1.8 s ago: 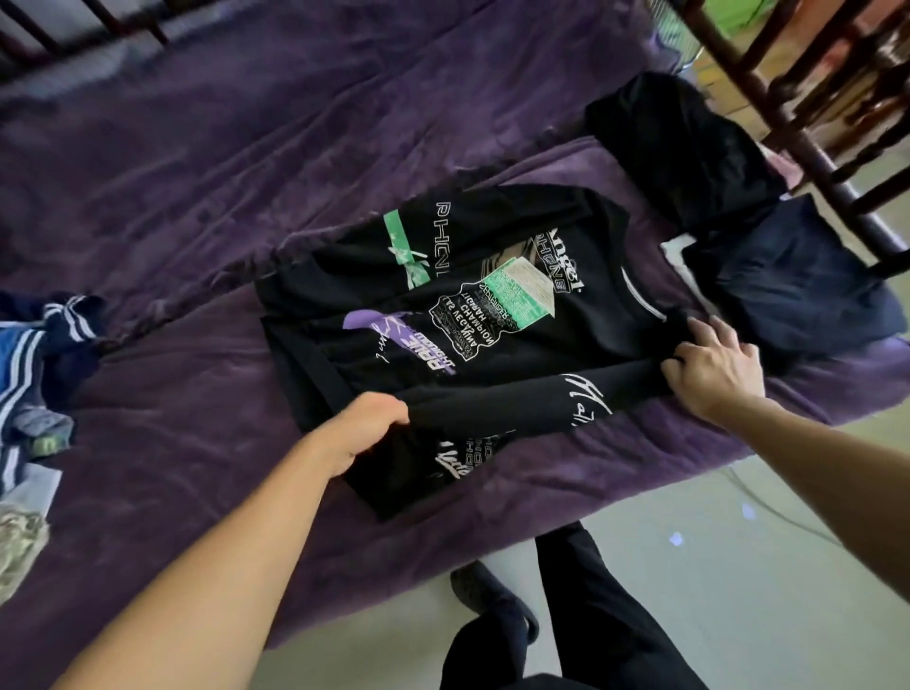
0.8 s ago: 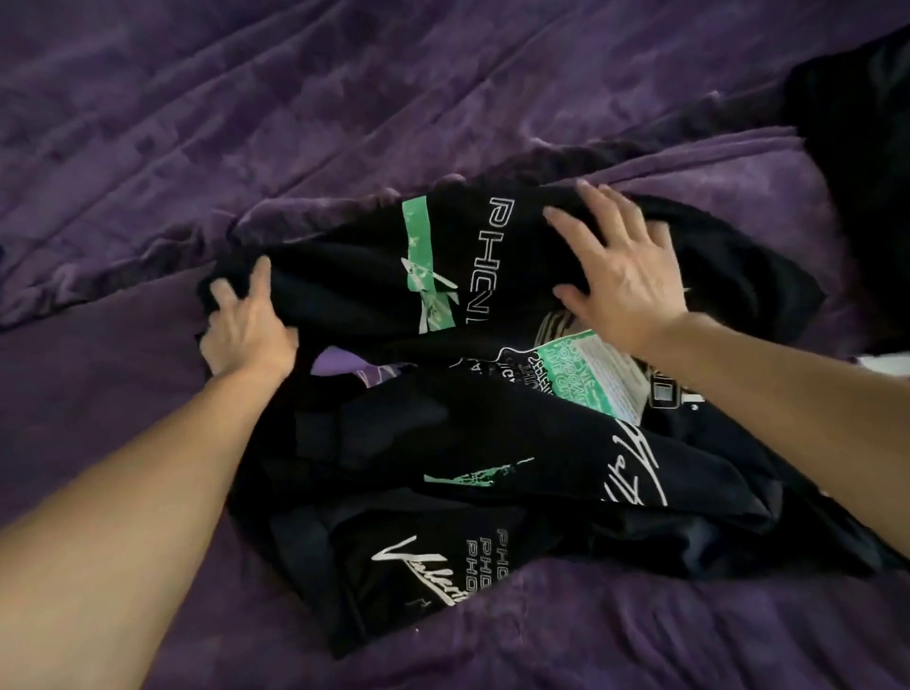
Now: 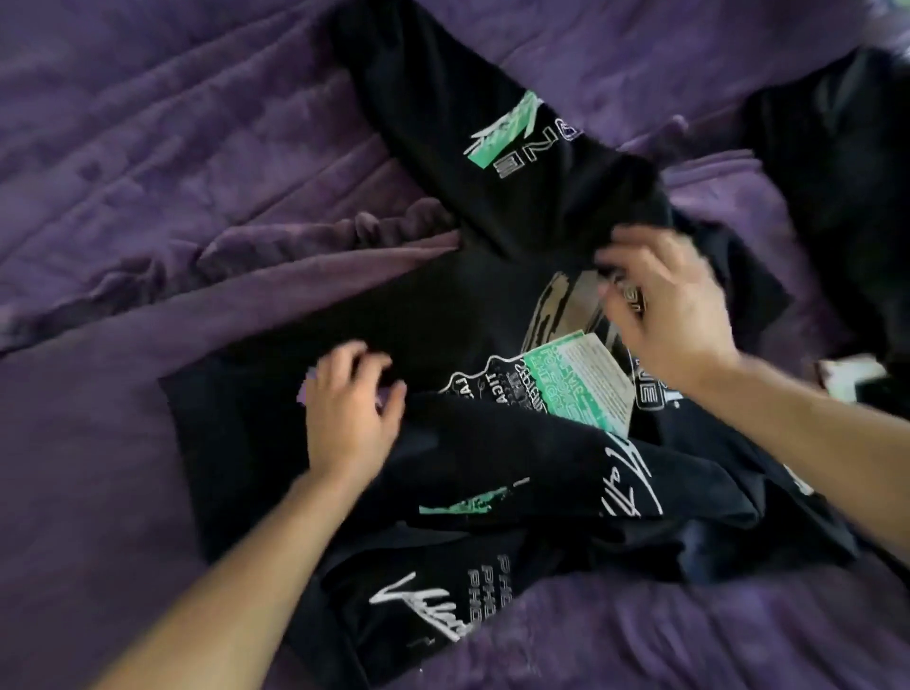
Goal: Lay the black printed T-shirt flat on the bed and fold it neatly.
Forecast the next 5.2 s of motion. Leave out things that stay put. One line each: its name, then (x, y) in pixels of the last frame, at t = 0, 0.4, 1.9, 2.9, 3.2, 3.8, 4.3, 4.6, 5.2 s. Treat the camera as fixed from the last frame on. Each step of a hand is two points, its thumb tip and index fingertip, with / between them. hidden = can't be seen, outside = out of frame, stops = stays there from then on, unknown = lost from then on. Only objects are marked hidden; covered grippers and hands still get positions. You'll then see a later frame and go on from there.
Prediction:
black printed long-sleeve shirt: (476, 384) (498, 419) (514, 284) (465, 313) (460, 321) (464, 349) (502, 337) (481, 341) (469, 322)
left hand: (399, 391)/(384, 364) (334, 462)/(339, 437) (404, 10)/(382, 27) (202, 402)/(202, 403) (244, 443)/(232, 447) (302, 446)/(283, 399) (447, 429)/(445, 381) (406, 354)/(393, 307) (388, 342)/(360, 298)
right hand: (606, 286)/(601, 257) (656, 538)/(676, 464) (635, 158)/(659, 134) (680, 271)/(728, 233) (538, 345)/(541, 284) (588, 334)/(604, 276) (782, 313)/(795, 293) (515, 224)/(505, 176) (405, 81)/(428, 80)

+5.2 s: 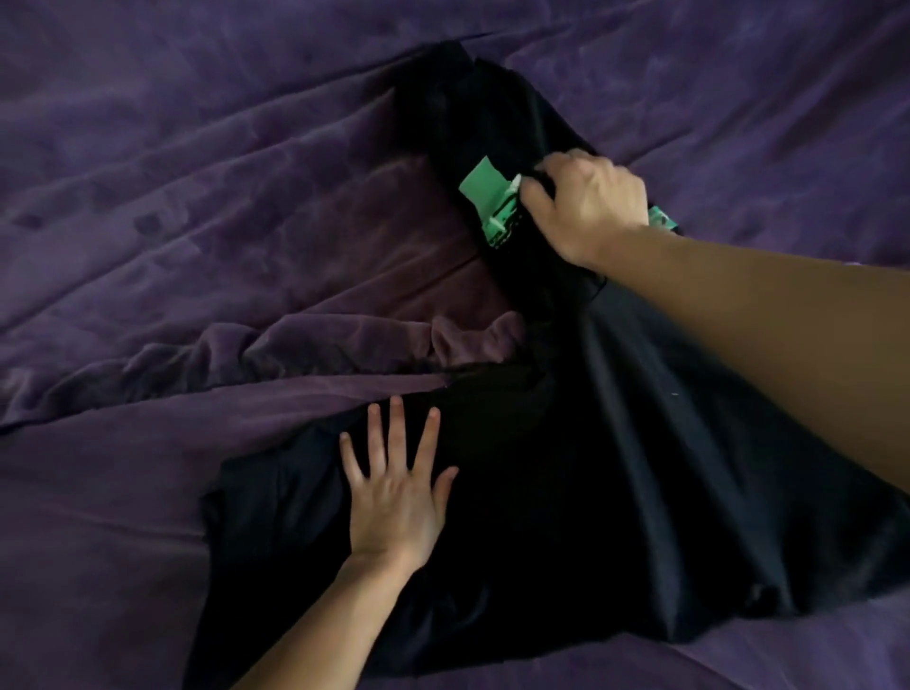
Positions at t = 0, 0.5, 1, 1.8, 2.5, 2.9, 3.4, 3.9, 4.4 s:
black printed long-sleeve shirt: (555, 477) (568, 468) (592, 486) (559, 482) (595, 496) (616, 619) (605, 550) (580, 552) (573, 567)
left hand: (448, 468)/(423, 409) (446, 468)/(421, 412) (453, 483)/(433, 416) (477, 483)/(467, 416) (466, 398)/(449, 376) (374, 244)/(429, 257) (254, 577)/(261, 543) (268, 603)/(269, 587) (276, 619)/(276, 566)
right hand: (523, 179)/(545, 174) (881, 329)/(897, 336) outside (492, 97)/(496, 104) (539, 124)/(534, 103) (593, 457)/(494, 381) (559, 624)/(492, 577) (628, 469)/(658, 443) (457, 619)/(440, 556)

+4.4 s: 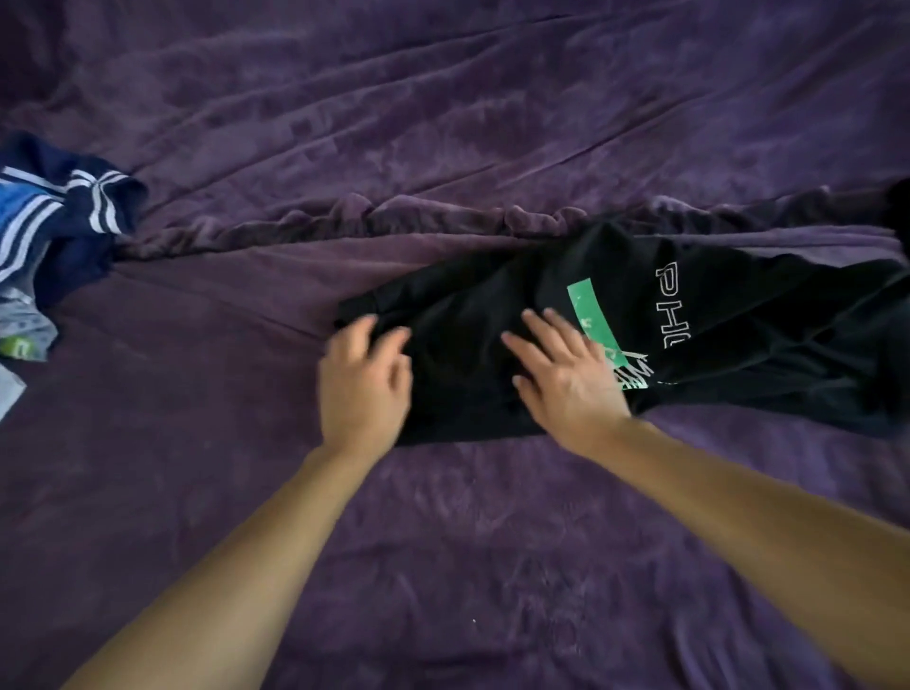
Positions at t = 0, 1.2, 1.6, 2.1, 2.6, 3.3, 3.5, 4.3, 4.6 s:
black printed long-sleeve shirt: (604, 334) (690, 349) (570, 343) (539, 349) (354, 369) (442, 371) (618, 437) outside outside
left hand: (400, 357)/(400, 328) (498, 368)/(493, 342) (571, 368)/(586, 326) (404, 380)/(414, 358) (286, 382)/(273, 364) (404, 319)/(378, 303) (514, 346)/(481, 327) outside outside
right hand: (517, 382)/(509, 339) (673, 257)/(683, 264) (682, 300)/(701, 286) (602, 291)/(647, 261) (394, 392)/(394, 360) (488, 378)/(516, 332) (609, 425)/(644, 370) outside outside

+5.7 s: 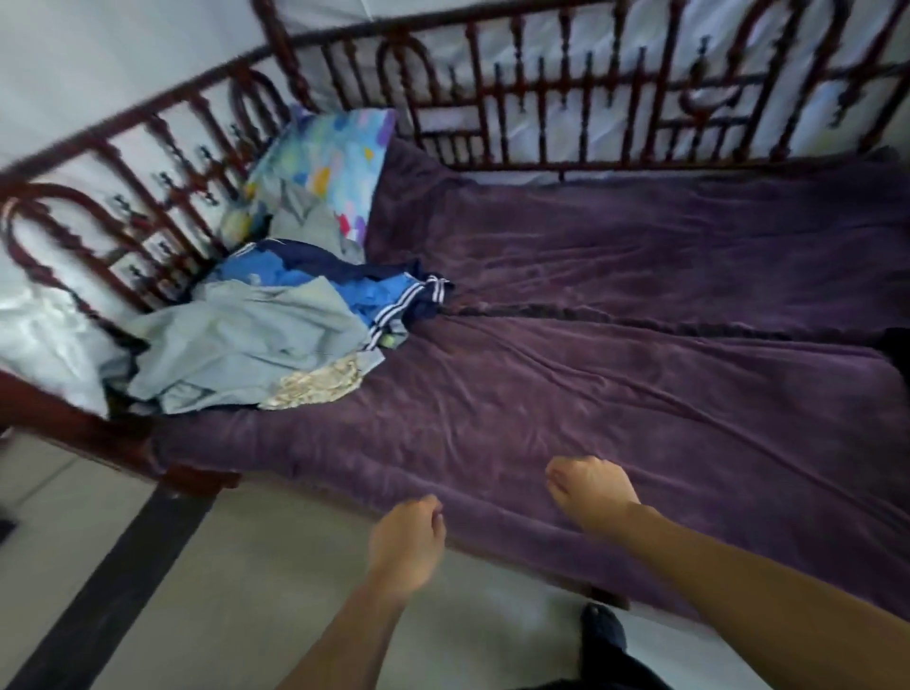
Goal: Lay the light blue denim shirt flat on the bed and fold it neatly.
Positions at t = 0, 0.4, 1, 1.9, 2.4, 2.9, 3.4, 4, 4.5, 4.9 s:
light blue sleeveless denim shirt: (242, 341) (242, 341) (273, 361) (267, 287) (220, 245) (258, 138) (277, 222) (228, 216) (252, 231) (268, 245)
left hand: (438, 508)/(438, 505) (306, 415)/(312, 416) (201, 324)/(207, 323) (132, 170)/(150, 176) (51, 34)/(62, 38) (50, 96)/(67, 64) (85, 60)/(82, 77) (56, 29)/(76, 13) (129, 151)/(144, 171) (158, 140)/(161, 166)
right hand: (549, 478)/(548, 474) (431, 385)/(436, 387) (289, 296)/(295, 286) (247, 151)/(270, 169) (45, 167)/(99, 181) outside (285, 123)/(286, 137) (119, 101)/(95, 112) outside outside

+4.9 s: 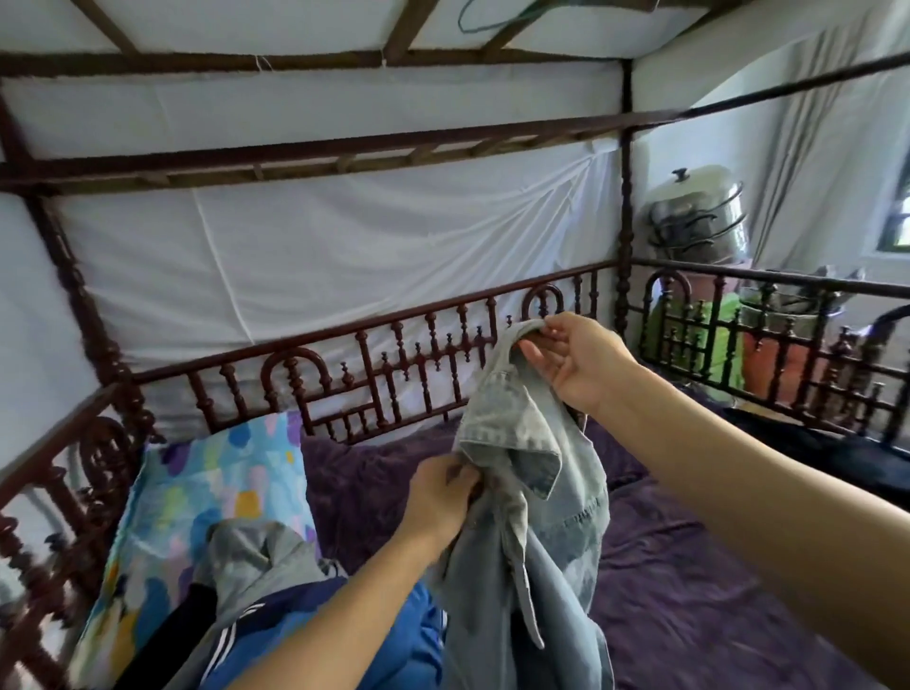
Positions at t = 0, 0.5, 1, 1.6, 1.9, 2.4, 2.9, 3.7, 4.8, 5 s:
light blue sleeveless denim shirt: (526, 534) (616, 525) (616, 542) (510, 545) (496, 546) (528, 551) (528, 565) (645, 539) (700, 590) (695, 585)
left hand: (475, 458)/(474, 487) (507, 436)/(512, 454) (516, 399)/(526, 412) (484, 445)/(479, 422) (385, 417)/(383, 414) (440, 451)/(461, 472) (436, 377)/(398, 415) (620, 396)/(609, 404) (629, 597)/(612, 592) (642, 601)/(624, 594)
right hand: (541, 323)/(535, 329) (651, 314)/(646, 320) (711, 341)/(708, 345) (583, 440)/(579, 446) (502, 435)/(518, 403) (630, 374)/(610, 381) (601, 453)/(602, 463) (724, 444)/(727, 464) (715, 518)/(698, 511) (781, 548)/(765, 538)

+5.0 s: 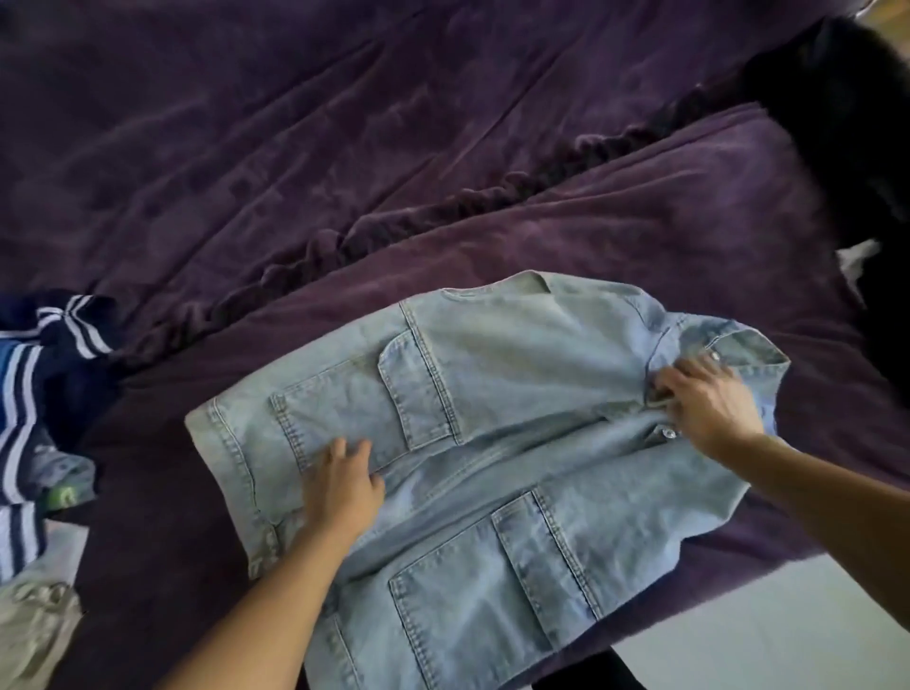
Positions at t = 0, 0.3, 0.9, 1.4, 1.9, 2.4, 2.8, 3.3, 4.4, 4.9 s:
light blue sleeveless denim shirt: (483, 455) (484, 460) (487, 425) (487, 417) (477, 429) (482, 451) (495, 449) (551, 447) (490, 442) (499, 448)
left hand: (378, 470)/(367, 439) (349, 394)/(350, 369) (328, 280)/(321, 263) (304, 343)/(296, 318) (313, 459)/(321, 434) (330, 525)/(336, 498) (442, 523)/(427, 548) (461, 502)/(451, 543) (358, 639)/(340, 654) (413, 617)/(405, 590)
right hand: (677, 414)/(663, 390) (602, 313)/(603, 314) (564, 228)/(546, 217) (622, 181)/(629, 162) (652, 340)/(639, 308) (699, 426)/(679, 416) (672, 404)/(679, 380) (801, 342)/(830, 351) (655, 526)/(633, 478) (723, 531)/(691, 470)

